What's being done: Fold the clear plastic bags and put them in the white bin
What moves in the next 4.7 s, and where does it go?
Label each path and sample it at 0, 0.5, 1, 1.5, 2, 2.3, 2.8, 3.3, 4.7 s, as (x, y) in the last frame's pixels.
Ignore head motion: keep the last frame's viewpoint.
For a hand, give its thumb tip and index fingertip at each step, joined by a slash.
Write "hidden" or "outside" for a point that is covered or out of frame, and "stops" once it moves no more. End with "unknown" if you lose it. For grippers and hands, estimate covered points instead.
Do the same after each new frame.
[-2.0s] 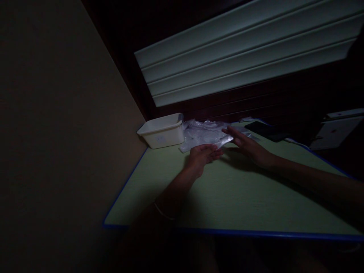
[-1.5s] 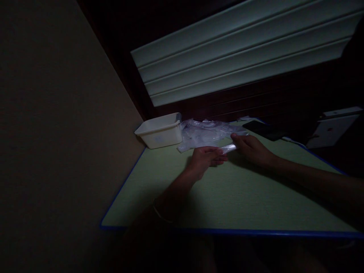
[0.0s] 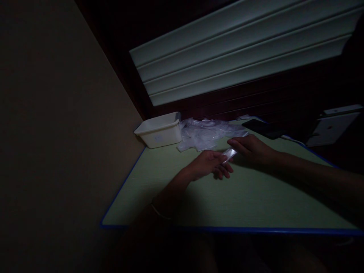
folded clear plastic bag: (229, 155) (229, 147) (228, 149) (229, 150) (229, 150) (229, 150) (229, 147) (229, 152) (229, 151)
left hand: (231, 156)/(233, 163) (223, 148)/(223, 158) (226, 153)/(224, 163) (223, 147)/(224, 153) (223, 149)/(225, 157) (225, 151)/(228, 162) (224, 150)/(226, 158) (229, 152)/(230, 162) (226, 152)/(227, 162)
right hand: (229, 143)/(236, 153) (233, 135)/(241, 146) (231, 138)/(239, 149) (231, 137)/(239, 148) (231, 138)/(239, 149) (231, 140)/(238, 150) (238, 130)/(246, 142) (227, 140)/(238, 152) (231, 141)/(238, 150)

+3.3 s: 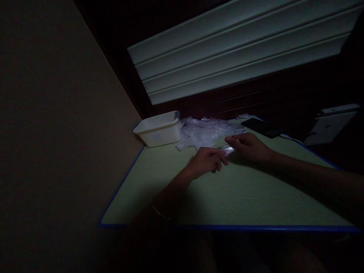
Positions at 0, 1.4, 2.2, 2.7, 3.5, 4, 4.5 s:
folded clear plastic bag: (227, 151) (228, 150) (227, 149) (227, 147) (226, 148) (223, 144) (210, 134)
left hand: (228, 151)/(229, 161) (224, 151)/(226, 161) (224, 152)/(226, 159) (221, 151)/(223, 159) (221, 151)/(223, 159) (215, 147)/(216, 151) (201, 139)/(202, 142)
right hand: (226, 139)/(237, 151) (229, 140)/(237, 149) (230, 140)/(236, 148) (235, 131)/(241, 143) (227, 140)/(230, 145) (228, 137)/(231, 142) (228, 136)/(232, 146)

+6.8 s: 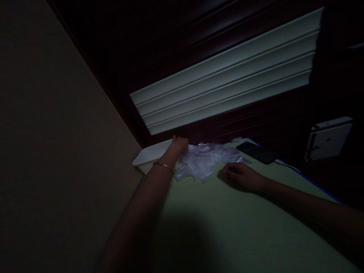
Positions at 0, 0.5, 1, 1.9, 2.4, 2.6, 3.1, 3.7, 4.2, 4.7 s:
clear plastic bag with handles: hidden (192, 133) (210, 164) (220, 201) (225, 193) (223, 188) (223, 193) (221, 197) (224, 197) (227, 205)
left hand: (186, 147)/(187, 147) (183, 133)/(184, 132) (211, 163)/(208, 159) (225, 183)/(214, 170) (200, 171)/(201, 167) (198, 171)/(199, 168) (200, 170)/(202, 173) (196, 162)/(194, 170) (224, 195)/(224, 185) (235, 202)/(223, 185)
right hand: (223, 171)/(226, 178) (224, 172)/(226, 178) (223, 163)/(222, 172) (219, 176)/(227, 184) (223, 165)/(234, 176) (227, 161)/(236, 172) (224, 179)/(222, 170) (227, 159)/(231, 167) (234, 158)/(233, 154) (223, 180)/(225, 181)

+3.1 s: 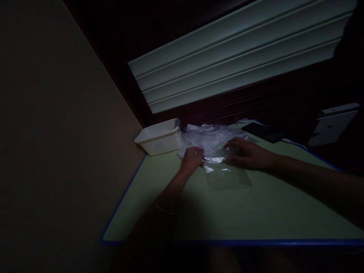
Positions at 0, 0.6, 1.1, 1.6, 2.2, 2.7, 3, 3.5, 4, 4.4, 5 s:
clear plastic bag with handles: (225, 170) (224, 172) (226, 174) (230, 179) (230, 179) (233, 179) (235, 176) (233, 178) (238, 181) (240, 185) (242, 188)
left hand: (203, 149)/(204, 152) (200, 140)/(197, 149) (228, 171)/(227, 162) (238, 176)/(226, 162) (243, 181)/(226, 159) (232, 170)/(223, 159) (231, 170)/(220, 160) (211, 157)/(203, 155) (213, 157)/(210, 151) (222, 156)/(217, 146) (209, 155)/(203, 144)
right hand: (228, 156)/(226, 149) (233, 137)/(236, 145) (239, 137)/(238, 134) (228, 157)/(228, 158) (227, 157)/(228, 154) (233, 149)/(228, 143) (234, 143)/(233, 147) (232, 149)/(230, 141) unknown

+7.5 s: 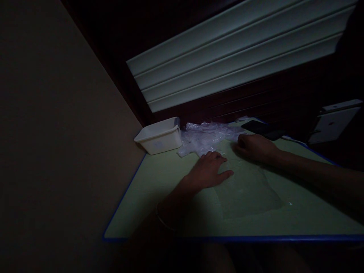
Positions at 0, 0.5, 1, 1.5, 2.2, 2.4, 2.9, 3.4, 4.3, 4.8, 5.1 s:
clear plastic bag with handles: (244, 187) (242, 187) (241, 185) (241, 185) (238, 184) (239, 184) (237, 185) (238, 186) (239, 187) stops
left hand: (234, 174)/(229, 163) (210, 161)/(207, 151) (201, 160)/(194, 165) (194, 161)/(193, 164) (196, 161)/(197, 161) (199, 160)/(200, 157) (198, 162)/(198, 157) (188, 161)/(188, 156) (231, 169)/(215, 154) (234, 170)/(214, 154) (234, 170)/(215, 152)
right hand: (235, 146)/(240, 147) (228, 160)/(225, 158) (228, 161)/(226, 159) (228, 160)/(226, 158) (228, 161)/(225, 158) (228, 161)/(225, 158) (227, 169)/(215, 158) (229, 180)/(214, 160) (231, 180)/(216, 155) (232, 165)/(224, 147) (232, 155)/(223, 143)

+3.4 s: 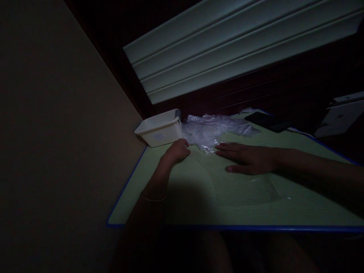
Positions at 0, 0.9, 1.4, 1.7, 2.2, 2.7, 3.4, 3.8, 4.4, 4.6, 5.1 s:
left hand: (189, 153)/(189, 148) (232, 161)/(216, 146) (235, 162)/(215, 147) (235, 162)/(217, 145) (237, 165)/(218, 146) (228, 157)/(211, 142) (194, 151)/(193, 153) (194, 152)/(192, 154) (201, 145)/(200, 148) (207, 138)/(204, 145) (210, 137)/(212, 146)
right hand: (230, 172)/(215, 152) (232, 172)/(218, 148) (234, 158)/(226, 139) (234, 148)/(225, 135) (233, 151)/(224, 137) (231, 155)/(226, 156) (230, 156)/(225, 156) (230, 156)/(225, 156) (230, 157)/(224, 156) (230, 156)/(224, 156) (232, 151)/(225, 148)

